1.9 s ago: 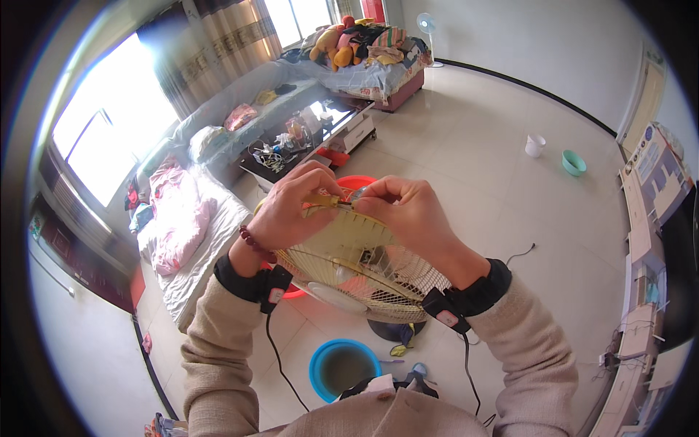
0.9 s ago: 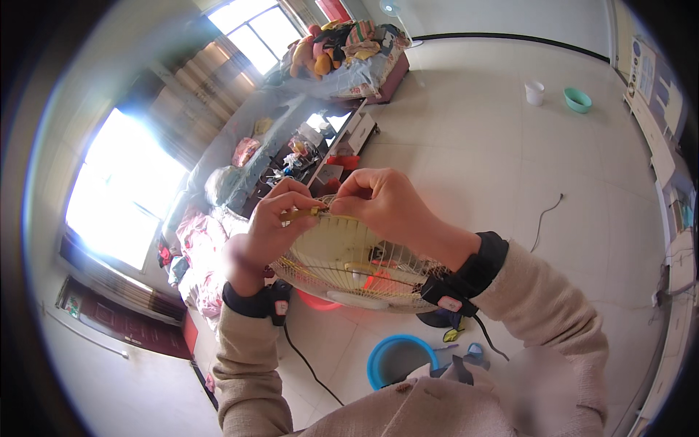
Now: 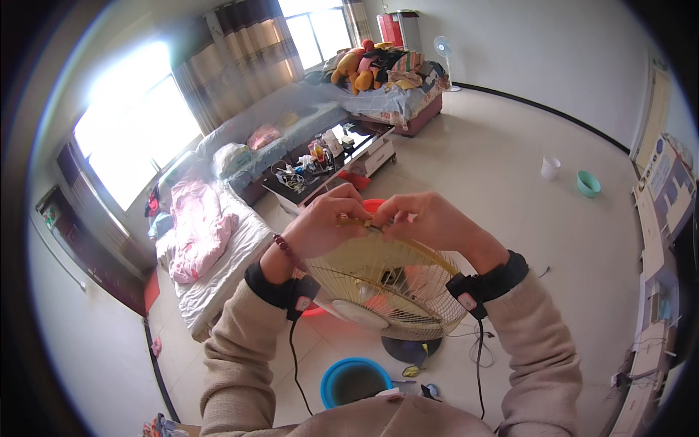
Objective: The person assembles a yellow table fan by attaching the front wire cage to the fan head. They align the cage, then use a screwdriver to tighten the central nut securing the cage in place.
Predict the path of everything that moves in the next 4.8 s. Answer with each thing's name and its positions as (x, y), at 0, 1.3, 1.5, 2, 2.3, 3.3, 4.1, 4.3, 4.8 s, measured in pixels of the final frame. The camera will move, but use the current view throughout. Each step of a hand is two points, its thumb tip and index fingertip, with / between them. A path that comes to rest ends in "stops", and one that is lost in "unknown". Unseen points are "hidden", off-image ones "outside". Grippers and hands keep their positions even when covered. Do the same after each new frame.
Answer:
yellow pedestal fan with wire cage: (380, 282) (394, 284) (394, 284) (391, 285) (391, 285) (384, 279) (389, 275) (386, 274) (383, 281)
left hand: (359, 235)/(365, 223) (357, 234)/(366, 222) (357, 234)/(367, 223) (358, 236)/(369, 224) (357, 234)/(367, 223) (348, 219)/(360, 215) (346, 218)/(357, 210) (349, 218)/(360, 209) (362, 224)/(369, 214)
right hand: (388, 237)/(384, 227) (386, 234)/(386, 228) (385, 234)/(385, 228) (385, 235)/(386, 228) (384, 233)/(385, 227) (379, 224)/(379, 217) (376, 222)/(375, 213) (375, 222)/(376, 215) (386, 223)/(386, 218)

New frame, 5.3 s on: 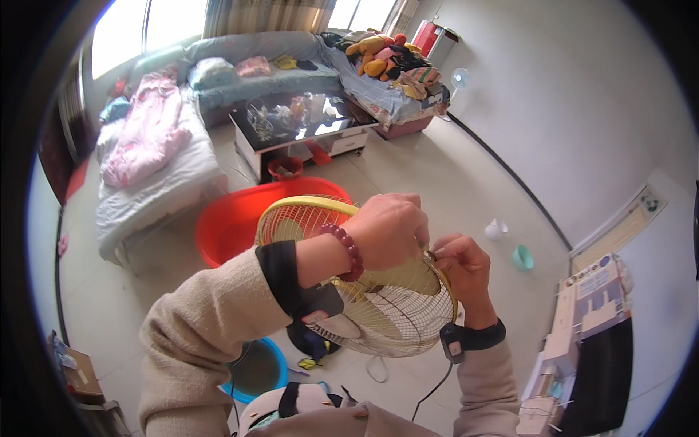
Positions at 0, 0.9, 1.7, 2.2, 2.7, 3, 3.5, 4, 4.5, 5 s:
yellow pedestal fan with wire cage: (369, 286) (348, 276) (388, 294) (403, 297) (404, 290) (400, 289) (410, 289) (412, 287) (406, 286) (382, 288)
left hand: (410, 251)/(417, 240) (419, 267)/(428, 261) (419, 258)/(427, 247) (414, 253)/(429, 244) (426, 262)/(441, 240) (422, 260)/(429, 244) (421, 253)/(430, 239) (399, 239)/(410, 230) (391, 233)/(402, 222) (376, 208)/(386, 204)
right hand: (436, 259)/(439, 255) (448, 275)/(456, 274) (440, 265)/(447, 260) (440, 260)/(446, 255) (438, 252)/(453, 232) (432, 253)/(447, 239) (442, 243)/(446, 243) (451, 323)/(451, 322) (405, 364)/(403, 362) (407, 370)/(405, 365)

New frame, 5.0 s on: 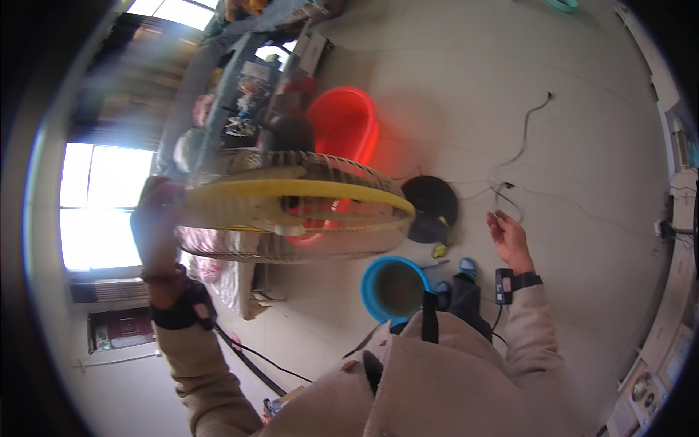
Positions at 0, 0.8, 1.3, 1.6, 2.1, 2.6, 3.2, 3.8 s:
yellow pedestal fan with wire cage: (293, 208) (292, 201) (286, 210) (272, 234) (287, 250) (293, 248) (355, 291) (422, 436)
left hand: (174, 207)/(175, 193) (173, 161)/(176, 140) (190, 159)/(194, 139) (199, 182)/(201, 164) (205, 275)/(199, 261) (186, 269)/(185, 253) (212, 343)/(204, 328) outside
right hand: (500, 217)/(495, 212) (544, 315)/(546, 305) (537, 324)/(536, 318) (460, 227)/(455, 225) (341, 195)/(321, 180) (326, 174)/(318, 188) (367, 208)/(364, 198) (457, 328)/(458, 305)

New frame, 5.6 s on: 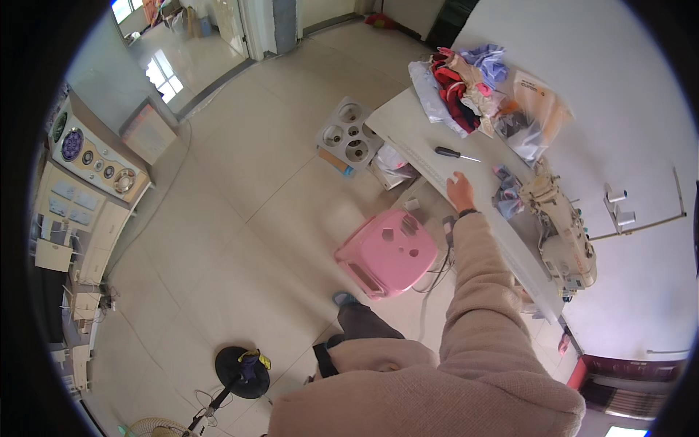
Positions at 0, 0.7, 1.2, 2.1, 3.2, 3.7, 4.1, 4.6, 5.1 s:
black-handled screwdriver: (453, 154) (325, 190) (209, 236) hidden hidden hidden hidden hidden hidden
right hand: (448, 180)/(454, 173) (457, 154)/(461, 148) (211, 205)/(219, 211) unknown

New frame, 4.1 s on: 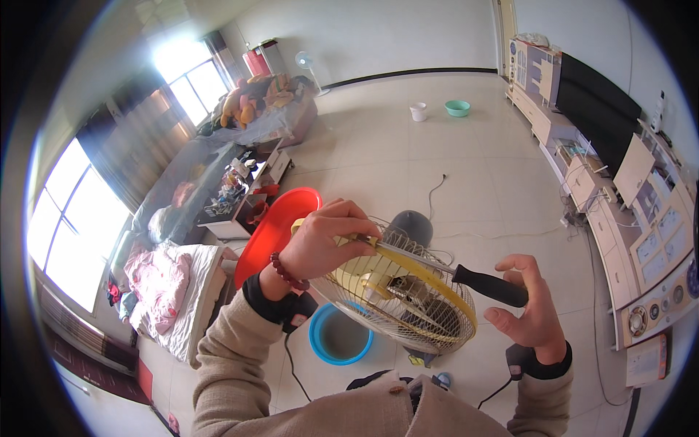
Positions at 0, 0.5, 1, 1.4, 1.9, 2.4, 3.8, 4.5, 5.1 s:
yellow pedestal fan with wire cage: (391, 286) (391, 287) (387, 287) (398, 286) (404, 279) (395, 281) (354, 279) stops
black-handled screwdriver: (463, 275) (464, 271) (462, 268) (462, 268) (459, 269) (462, 268) (479, 264) stops
left hand: (366, 254)/(376, 238) (366, 253)/(374, 237) (356, 252)/(375, 232) (344, 242)/(365, 221) (340, 234)/(353, 224) (347, 239)/(360, 226) (365, 238)/(372, 227) (364, 234)/(372, 223) (376, 241)/(386, 218)
right hand: (491, 303)/(500, 277) (493, 289)/(507, 271) (491, 283)/(497, 278) (492, 284)/(498, 276) (480, 295)/(493, 270) (485, 291)/(489, 264) (498, 285)/(498, 270) (491, 290)/(495, 267) (490, 289)/(496, 268)

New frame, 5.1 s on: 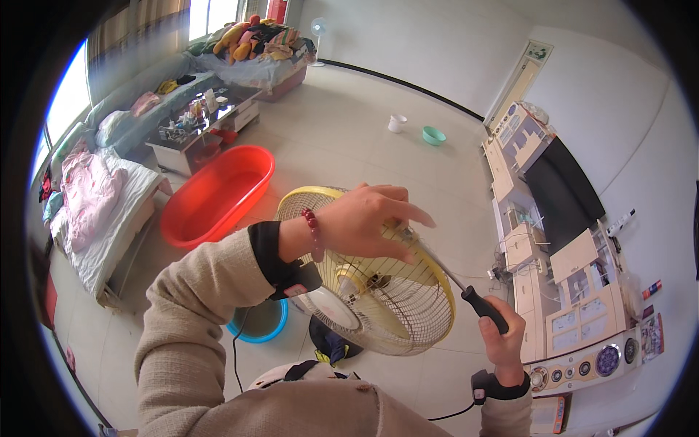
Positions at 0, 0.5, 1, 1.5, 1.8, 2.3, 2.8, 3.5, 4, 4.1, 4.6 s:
yellow pedestal fan with wire cage: (368, 275) (369, 277) (371, 276) (370, 273) (369, 273) (362, 279) (359, 281) stops
black-handled screwdriver: (467, 293) (463, 294) (455, 298) (453, 298) (452, 300) (451, 300) (446, 302) stops
right hand: (479, 318)/(482, 302) (477, 319)/(479, 304) (464, 332)/(468, 300) (484, 297)/(478, 290) (487, 239)/(478, 244) (434, 194)/(420, 198) (412, 199)/(401, 202) (398, 208)/(386, 204) (399, 206)/(385, 199) (401, 207)/(386, 200) (404, 212)/(391, 204)

